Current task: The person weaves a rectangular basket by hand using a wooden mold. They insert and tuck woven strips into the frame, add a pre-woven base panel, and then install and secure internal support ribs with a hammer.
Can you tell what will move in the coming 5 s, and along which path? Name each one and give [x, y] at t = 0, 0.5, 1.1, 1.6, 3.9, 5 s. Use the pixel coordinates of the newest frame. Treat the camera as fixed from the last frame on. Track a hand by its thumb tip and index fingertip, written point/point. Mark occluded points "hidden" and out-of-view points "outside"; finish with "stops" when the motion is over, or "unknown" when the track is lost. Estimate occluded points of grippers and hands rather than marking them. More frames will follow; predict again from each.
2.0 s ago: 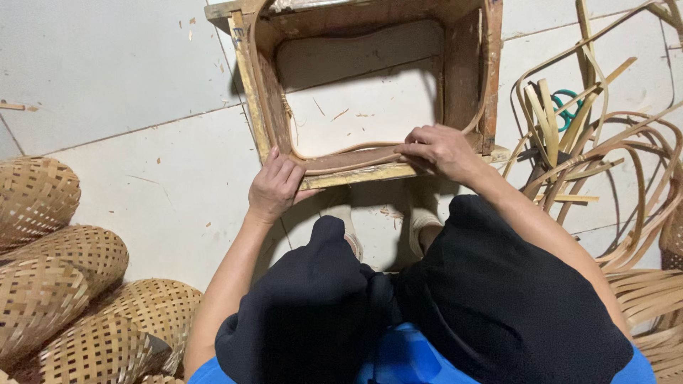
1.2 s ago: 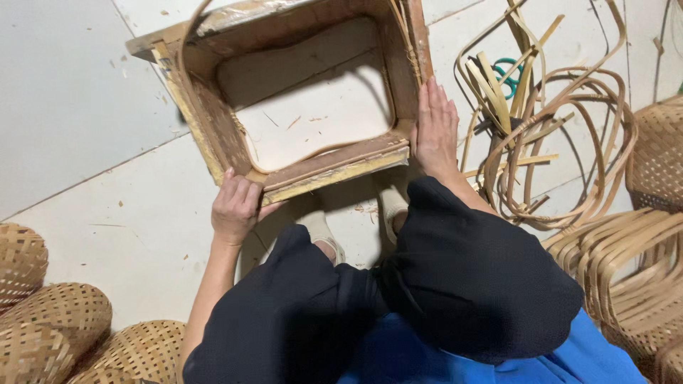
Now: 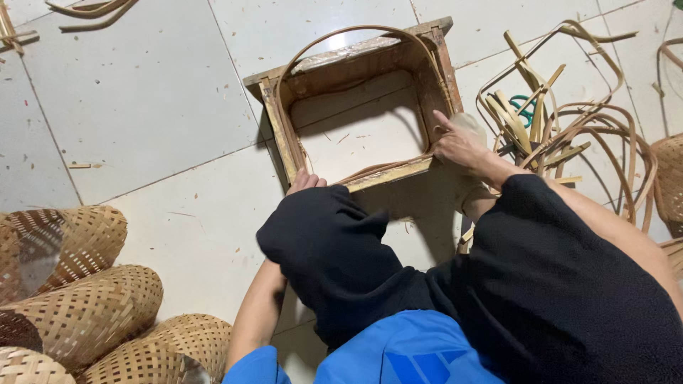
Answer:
bent bamboo rim hoop: [363, 103] [351, 94] [362, 95] [359, 87] [347, 104] [344, 100]
left hand: [330, 194]/[323, 191] [337, 194]/[318, 182] [342, 190]/[322, 183] [340, 193]/[322, 183] [349, 63]/[333, 68] [343, 64]/[333, 60]
right hand: [447, 150]/[442, 140] [458, 148]/[455, 136] [296, 80]/[294, 68] [345, 48]/[333, 44] [473, 60]/[468, 45] [439, 64]/[428, 32]

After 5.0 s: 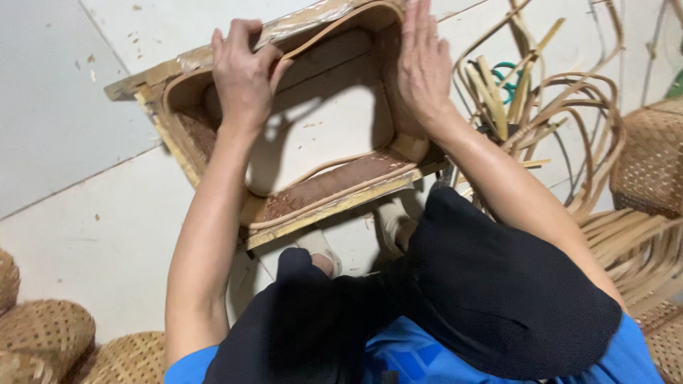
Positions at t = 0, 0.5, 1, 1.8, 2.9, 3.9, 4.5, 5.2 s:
bent bamboo rim hoop: [297, 115] [308, 125] [301, 129] [297, 138] stops
woven bamboo sleeve: hidden hidden hidden outside hidden [296, 157] [280, 67] [283, 47]
left hand: [291, 57]/[276, 52] [305, 56]/[259, 15] [298, 79]/[251, 22] outside [46, 261]/[5, 251] [285, 266]/[305, 264] [224, 29]/outside [235, 25]/[246, 10]
right hand: [429, 48]/[420, 1] [314, 224]/[319, 209] [321, 225]/[313, 202] [390, 198]/[366, 174] [407, 199]/[407, 168] [293, 34]/[272, 24] [302, 46]/[314, 22] [305, 2]/[285, 0]

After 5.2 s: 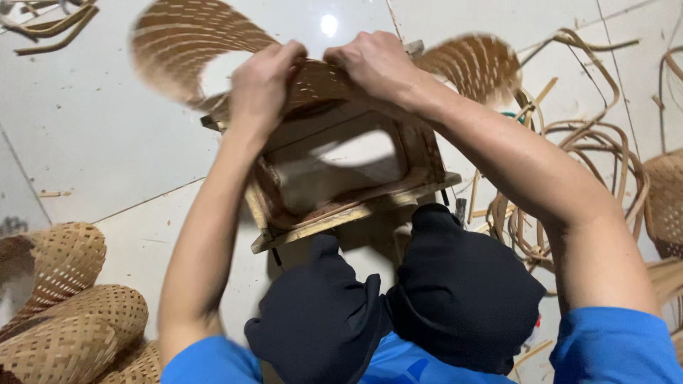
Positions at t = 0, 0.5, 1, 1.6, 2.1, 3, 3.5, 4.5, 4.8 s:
woven bamboo sleeve: [320, 75] [260, 169] [321, 168] [331, 160] [321, 159] [322, 152] [310, 151] [319, 158] [324, 159]
left hand: [291, 59]/[299, 50] [41, 227]/[82, 171] [188, 191]/[188, 156] [242, 172]/[245, 169] [259, 158]/[233, 152] [298, 157]/[296, 157] [300, 159]/[301, 161] [240, 141]/[209, 104] [231, 141]/[212, 109]
right hand: [337, 47]/[325, 47] [307, 136]/[280, 139] [349, 154]/[333, 152] [350, 145]/[331, 146] [322, 151]/[317, 148] [389, 134]/[394, 103] [416, 157]/[399, 135] [319, 128]/[298, 121] [320, 140]/[296, 132]

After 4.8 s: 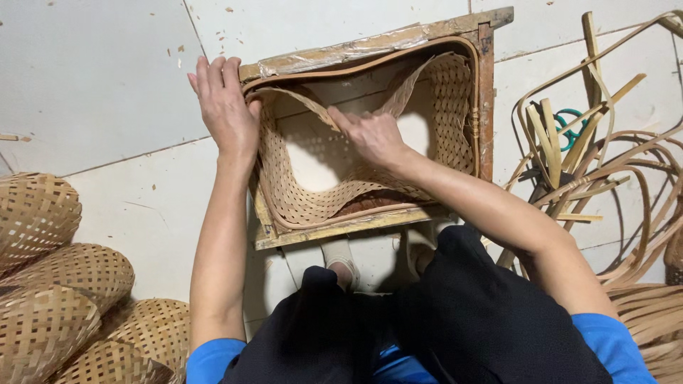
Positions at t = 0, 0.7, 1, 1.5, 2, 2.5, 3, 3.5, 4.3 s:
left hand: [254, 103]/[234, 62] [365, 112]/[363, 120] [360, 113]/[359, 122] [363, 143]/[356, 118] [311, 250]/[299, 200] [365, 207]/[366, 182] [354, 183]/[378, 171] [372, 118]/[362, 126] [375, 113]/[360, 33]
right hand: [361, 114]/[333, 99] [469, 57]/[466, 46] [465, 50]/[473, 55] [456, 87]/[467, 65] [371, 206]/[360, 181] [396, 207]/[383, 164] [457, 195]/[461, 179] [462, 87]/[479, 68] [327, 217]/[327, 187]

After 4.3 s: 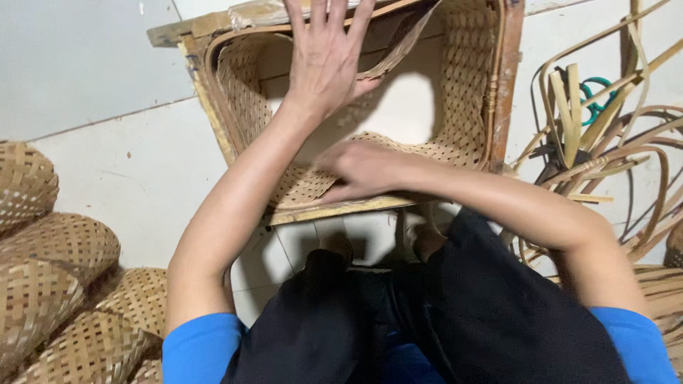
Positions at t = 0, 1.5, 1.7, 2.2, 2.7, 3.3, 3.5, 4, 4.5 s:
left hand: [380, 81]/outside [391, 154]/[405, 91] [376, 163]/[387, 148] [326, 126]/[299, 70] [294, 93]/[263, 3] [374, 55]/outside [324, 20]/outside [333, 8]/outside [375, 45]/outside
right hand: [325, 197]/[325, 164] [405, 127]/[410, 111] [457, 194]/[455, 148] [439, 200]/[430, 157] [364, 110]/[377, 108] [353, 96]/[345, 96] [362, 62]/[366, 67] [366, 13]/[359, 3] [341, 154]/[332, 155]

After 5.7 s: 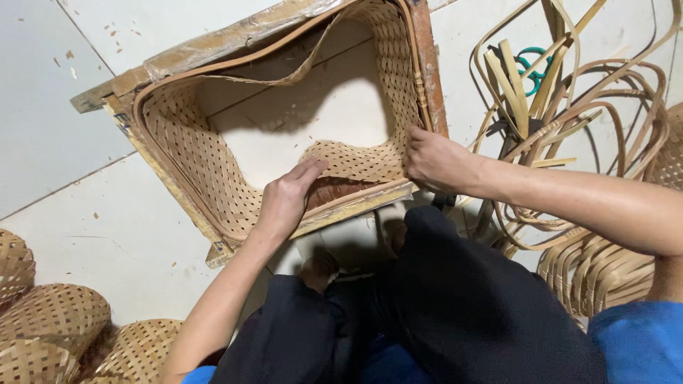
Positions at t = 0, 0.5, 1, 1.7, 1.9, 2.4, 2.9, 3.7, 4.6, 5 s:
woven bamboo sleeve: [288, 125] [285, 127] [292, 128] [285, 125] [287, 124] [290, 135] [297, 132] [298, 138] stops
left hand: [301, 177]/[327, 160] [295, 79]/[237, 1] [298, 69]/[237, 12] [238, 19]/[236, 4] [239, 14]/[239, 7] [345, 224]/[314, 167] [344, 230]/[334, 189] [342, 224]/[335, 203] [344, 221]/[336, 206] [289, 83]/[244, 37]
right hand: [415, 174]/[433, 157] [339, 177]/[290, 144] [280, 100]/[278, 102] [288, 87]/[295, 90] [273, 71]/[275, 76] [297, 173]/[292, 174] [308, 179]/[302, 175] [305, 178]/[304, 169] [315, 146]/[320, 145] [282, 98]/[287, 104]

